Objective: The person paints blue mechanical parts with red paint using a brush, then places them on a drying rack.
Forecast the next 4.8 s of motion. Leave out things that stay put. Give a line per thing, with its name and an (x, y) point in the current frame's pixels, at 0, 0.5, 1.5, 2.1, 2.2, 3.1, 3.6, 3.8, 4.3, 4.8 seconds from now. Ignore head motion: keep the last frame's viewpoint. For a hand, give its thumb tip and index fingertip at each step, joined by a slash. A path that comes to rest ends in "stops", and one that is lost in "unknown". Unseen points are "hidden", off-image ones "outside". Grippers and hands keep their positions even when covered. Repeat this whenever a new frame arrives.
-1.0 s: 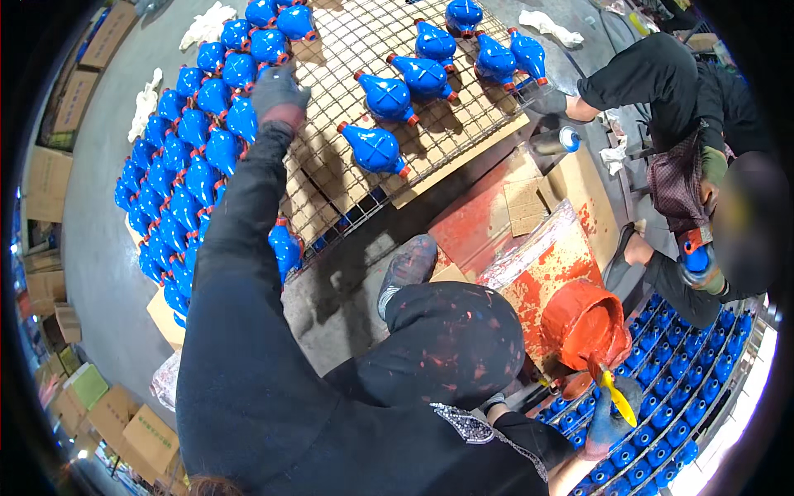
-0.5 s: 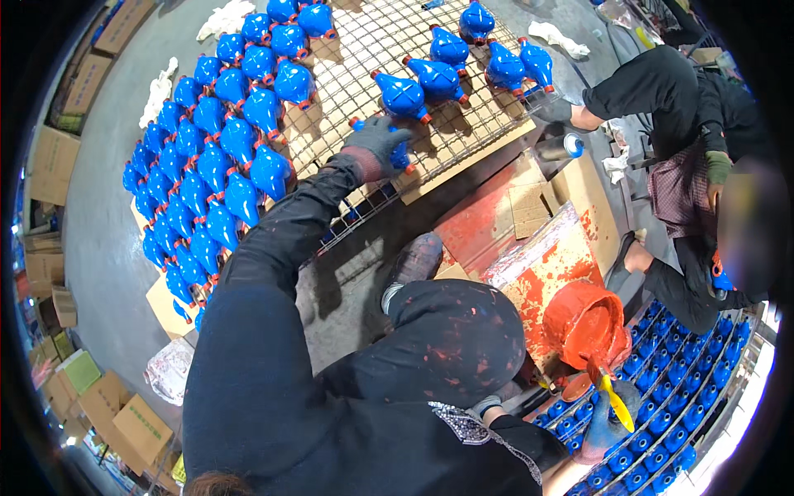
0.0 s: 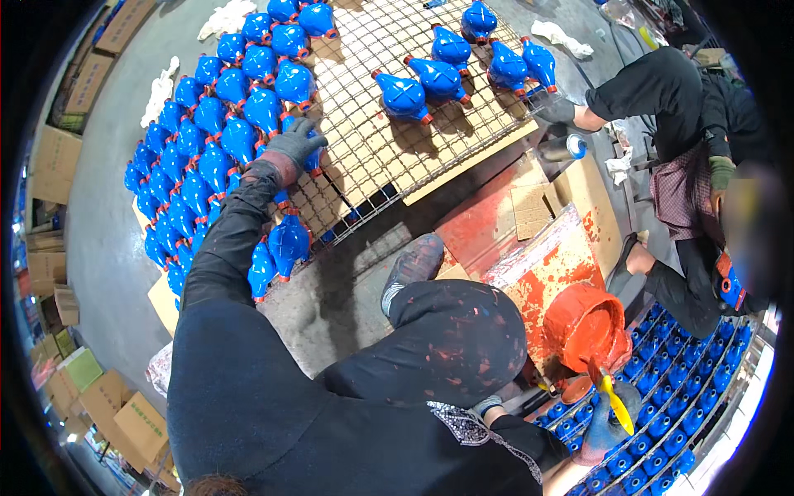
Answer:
yellow-handled paintbrush: (612, 397) (613, 393) (610, 388) (602, 397) (602, 397) (588, 433) outside outside outside outside
blue valve body with red ends: (303, 146) (271, 166) stops
blue valve body with red ends: (403, 97) (407, 101) (326, 81) stops
blue valve body with red ends: (439, 79) (439, 79) (439, 79) (440, 83) (435, 86) (332, 118) (305, 159) stops
left hand: (300, 163)/(323, 143) (404, 118)/(420, 86) (381, 74)/(396, 59) (463, 104)/(463, 77) (458, 110)/(458, 83) (337, 129)/(357, 116) (388, 199)/(398, 186) (473, 230)/(484, 206) (646, 467)/(664, 439) (621, 467)/(629, 452)
right hand: (605, 394)/(612, 392) (609, 392)/(615, 391) (606, 388)/(612, 385) (598, 395)/(604, 394) (596, 396)/(602, 395) (584, 432)/(588, 431) outside outside outside outside

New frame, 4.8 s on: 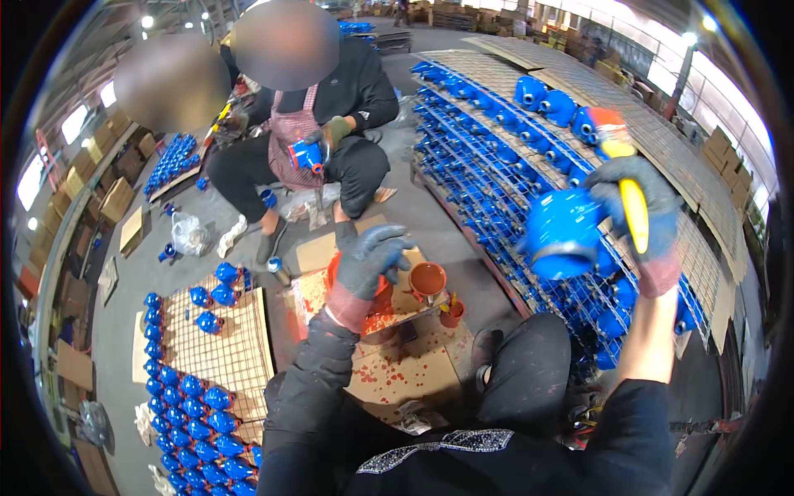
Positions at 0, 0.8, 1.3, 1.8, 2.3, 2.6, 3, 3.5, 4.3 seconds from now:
yellow-handled paintbrush: (624, 180) (372, 255) (376, 282) (428, 212) (434, 217) (425, 224) (403, 233) (417, 214) (422, 223)
blue valve body: (564, 232) (292, 245) (282, 238) (357, 253) (374, 249) (351, 242) (349, 259) (351, 268) (371, 277)
left hand: (388, 243)/(397, 232) (247, 243)/(279, 218) (247, 249)/(274, 222) (367, 275)/(338, 238) (379, 272)/(364, 233) (361, 252)/(338, 234) (300, 253)/(341, 237) (326, 256)/(338, 247) (366, 274)/(356, 253)
right hand: (596, 191)/(599, 177) (366, 265)/(369, 259) (381, 288)/(375, 282) (415, 222)/(421, 199) (423, 226)/(430, 206) (424, 234)/(428, 213) (431, 244)/(430, 223) (418, 222)/(418, 200) (421, 234)/(423, 213)

